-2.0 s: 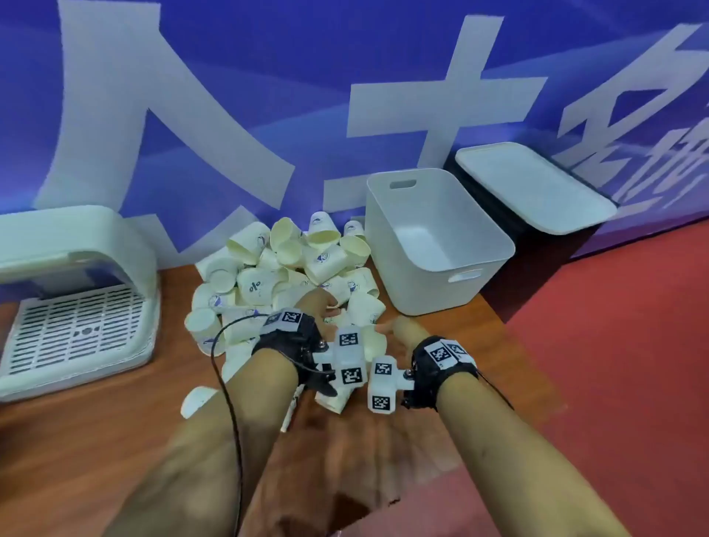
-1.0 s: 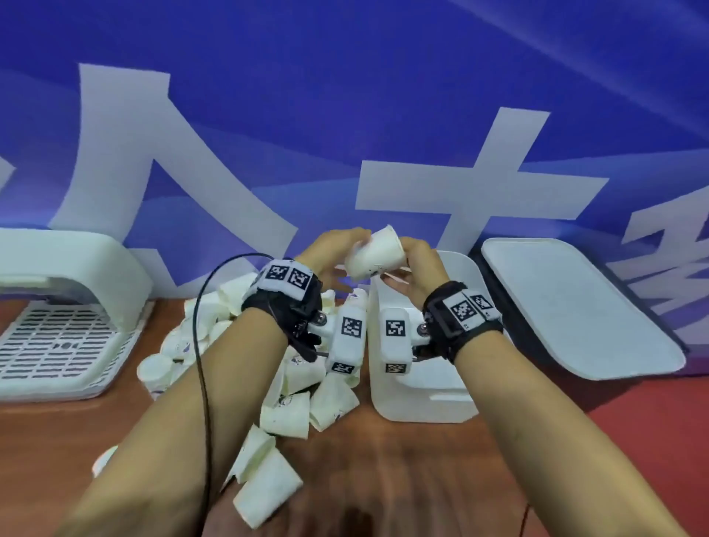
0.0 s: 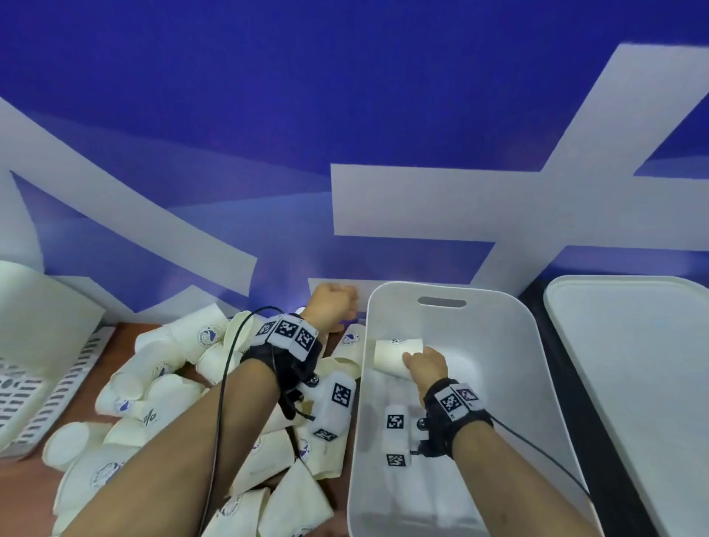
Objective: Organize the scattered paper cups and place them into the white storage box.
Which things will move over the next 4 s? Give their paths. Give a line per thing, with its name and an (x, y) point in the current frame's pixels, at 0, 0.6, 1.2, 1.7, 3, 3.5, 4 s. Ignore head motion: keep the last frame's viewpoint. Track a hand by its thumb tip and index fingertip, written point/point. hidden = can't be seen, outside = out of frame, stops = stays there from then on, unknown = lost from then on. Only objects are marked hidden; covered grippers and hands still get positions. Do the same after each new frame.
white paper cup with blue logo: hidden hidden hidden hidden (505, 340) (465, 359) (450, 351)
left hand: (353, 294)/(358, 297) (357, 335)/(355, 329) (321, 350)/(318, 348) (322, 368)/(318, 364) (390, 355)/(377, 304) (374, 345)/(370, 315) (369, 348)/(364, 325)
right hand: (406, 360)/(407, 356) (422, 339)/(423, 333) (343, 353)/(328, 329) (345, 359)/(330, 341) (478, 354)/(488, 344) (450, 377)/(470, 347) (464, 383)/(459, 369)

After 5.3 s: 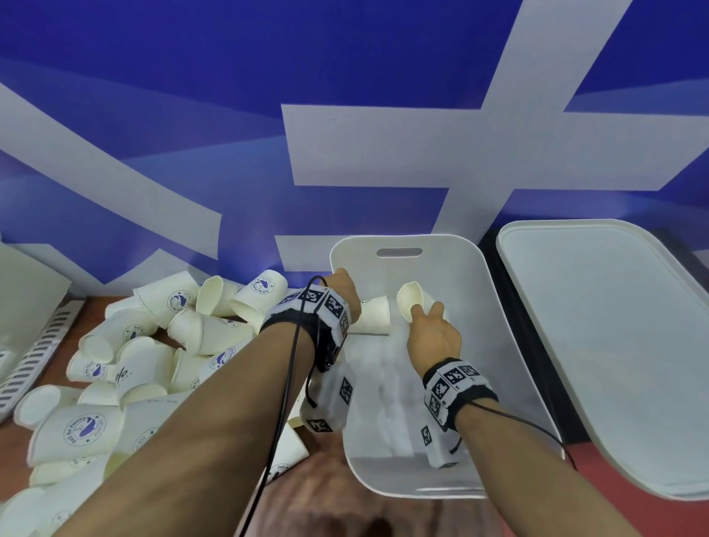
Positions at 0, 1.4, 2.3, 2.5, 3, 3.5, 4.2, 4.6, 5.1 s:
white paper cup with blue logo: (413, 301) (409, 304) (411, 318) stops
white paper cup with blue logo: (260, 296) (260, 296) hidden hidden (259, 289) (256, 284) (387, 291) (375, 342) (369, 349)
left hand: (346, 299)/(339, 282) (347, 300)/(341, 285) (351, 277)/(352, 257) (299, 256)/(310, 247) (225, 288)/(229, 284) (235, 283)/(238, 269) (391, 319)/(383, 270) (341, 313)/(333, 258) (336, 311)/(335, 256)
right hand: (419, 331)/(420, 314) (398, 333)/(396, 299) (379, 272)/(384, 240) (332, 256)/(334, 227) (259, 311)/(244, 287) (257, 302)/(260, 269) (395, 270)/(396, 280) (399, 330)/(398, 334) (395, 340)/(395, 342)

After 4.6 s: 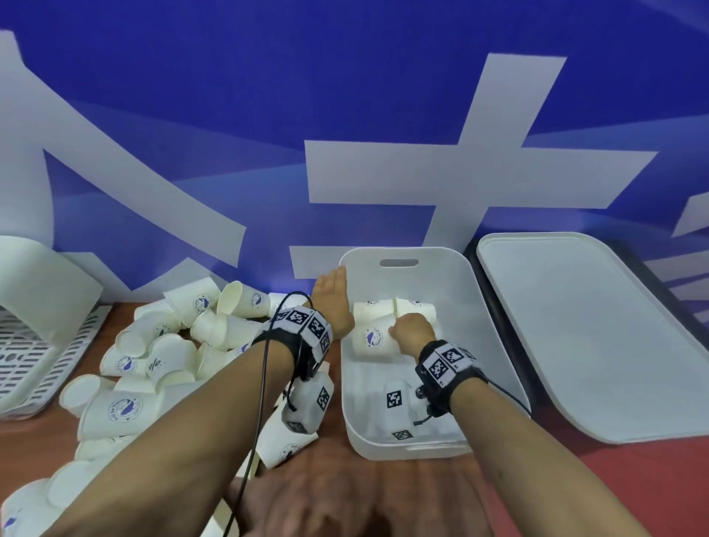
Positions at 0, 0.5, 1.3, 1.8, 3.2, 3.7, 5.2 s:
white paper cup with blue logo: (376, 338) (370, 346) (362, 345) stops
white paper cup with blue logo: hidden hidden hidden (253, 351) (415, 309) (400, 336) hidden
left hand: (347, 310)/(340, 264) (343, 309)/(342, 262) (301, 305)/(292, 289) (254, 348)/(245, 316) (367, 299)/(355, 262) (327, 294)/(322, 286) (279, 332)/(281, 338)
right hand: (396, 327)/(396, 329) (393, 338)/(393, 338) (345, 275)/(341, 268) (274, 344)/(281, 347) (404, 298)/(439, 286) (406, 350)/(400, 329) (306, 303)/(306, 287)

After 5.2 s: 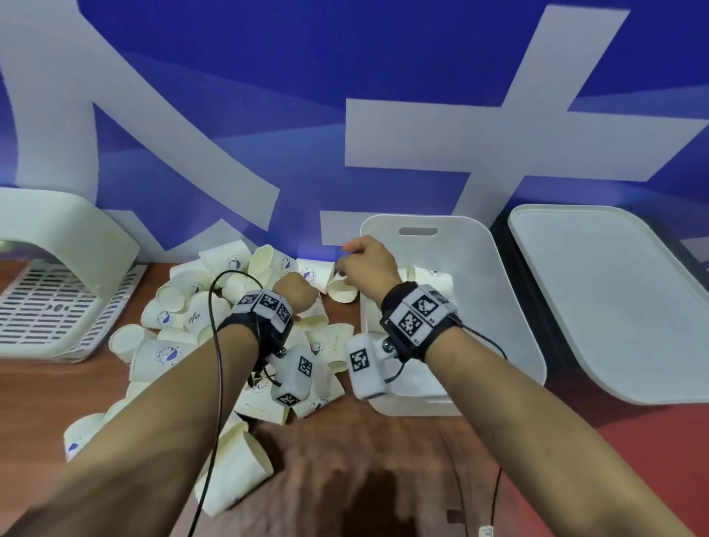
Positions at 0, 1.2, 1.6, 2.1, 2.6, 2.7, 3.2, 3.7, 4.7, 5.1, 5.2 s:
white paper cup with blue logo: hidden (306, 264) (387, 244) (387, 337) (386, 340) (387, 340) (386, 336) (386, 334) hidden hidden hidden
left hand: (311, 293)/(312, 299) (292, 277)/(299, 281) (348, 246)/(349, 260) (361, 283)/(361, 287) (365, 276)/(354, 275) (364, 275)/(352, 274) (364, 275)/(352, 275) (364, 276)/(352, 276) (285, 282)/(278, 288) (251, 291)/(251, 287) (251, 295)/(251, 292)
right hand: (340, 265)/(340, 249) (318, 263)/(316, 250) (407, 247)/(408, 238) (404, 327)/(403, 321) (401, 347)/(409, 338) (401, 346)/(411, 338) (398, 341)/(406, 340) (399, 340)/(410, 339) (372, 278)/(369, 280) unknown

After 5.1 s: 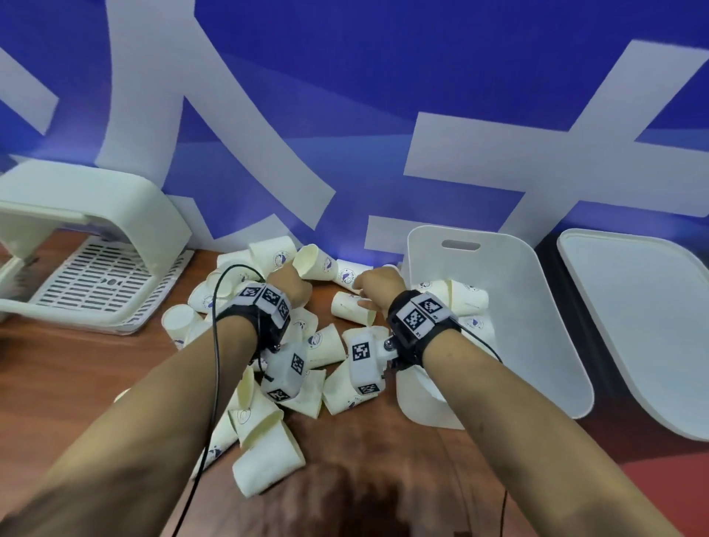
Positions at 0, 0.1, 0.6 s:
white paper cup with blue logo: (353, 309) (353, 309) (339, 305)

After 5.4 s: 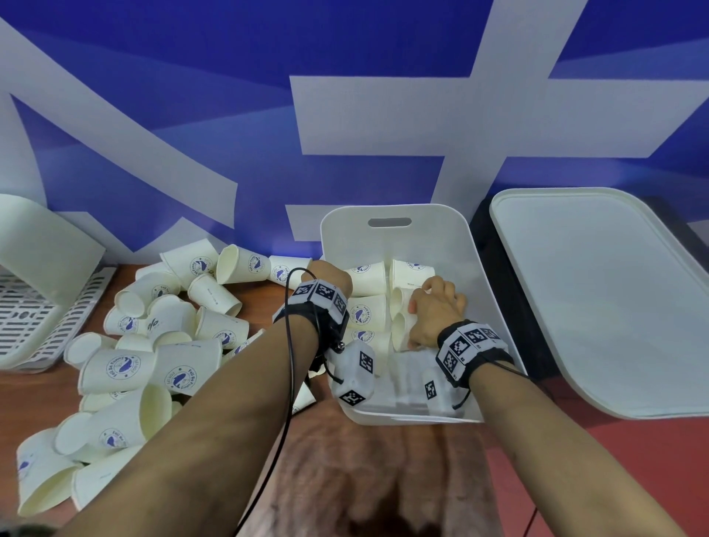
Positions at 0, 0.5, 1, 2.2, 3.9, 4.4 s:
white paper cup with blue logo: (407, 331) (405, 334) (401, 331) (398, 343) stops
right hand: (414, 341)/(413, 310) (403, 348)/(407, 311) (378, 345)/(382, 322) (240, 326)/(237, 321) (427, 341)/(421, 309) unknown

